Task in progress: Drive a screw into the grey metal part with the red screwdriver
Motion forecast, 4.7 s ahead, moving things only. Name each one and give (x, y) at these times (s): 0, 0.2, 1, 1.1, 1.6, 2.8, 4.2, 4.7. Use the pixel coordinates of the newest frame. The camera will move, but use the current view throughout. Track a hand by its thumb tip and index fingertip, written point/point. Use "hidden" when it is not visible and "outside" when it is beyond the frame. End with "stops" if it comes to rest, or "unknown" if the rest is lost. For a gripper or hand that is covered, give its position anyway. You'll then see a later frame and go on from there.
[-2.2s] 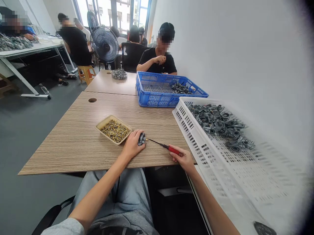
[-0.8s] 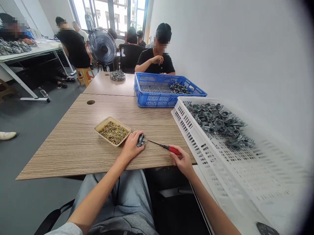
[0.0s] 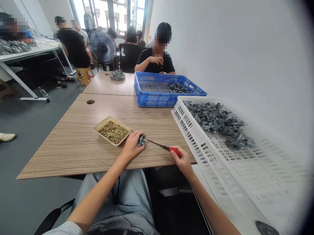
right hand: (171, 150)/(169, 150) (172, 149)/(170, 150) (174, 147)/(173, 154) stops

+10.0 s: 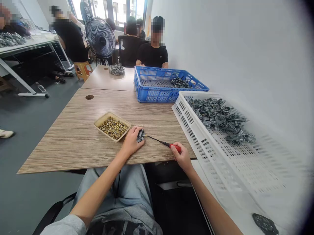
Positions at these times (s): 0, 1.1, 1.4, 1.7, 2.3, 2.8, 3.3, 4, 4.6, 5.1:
right hand: (172, 146)/(172, 150) (171, 146)/(173, 150) (172, 146)/(172, 150) (172, 145)/(172, 150) (172, 145)/(171, 147) (172, 146)/(171, 147) (173, 144)/(172, 146) (176, 142)/(175, 149) (175, 141)/(173, 149) (173, 144)/(172, 151)

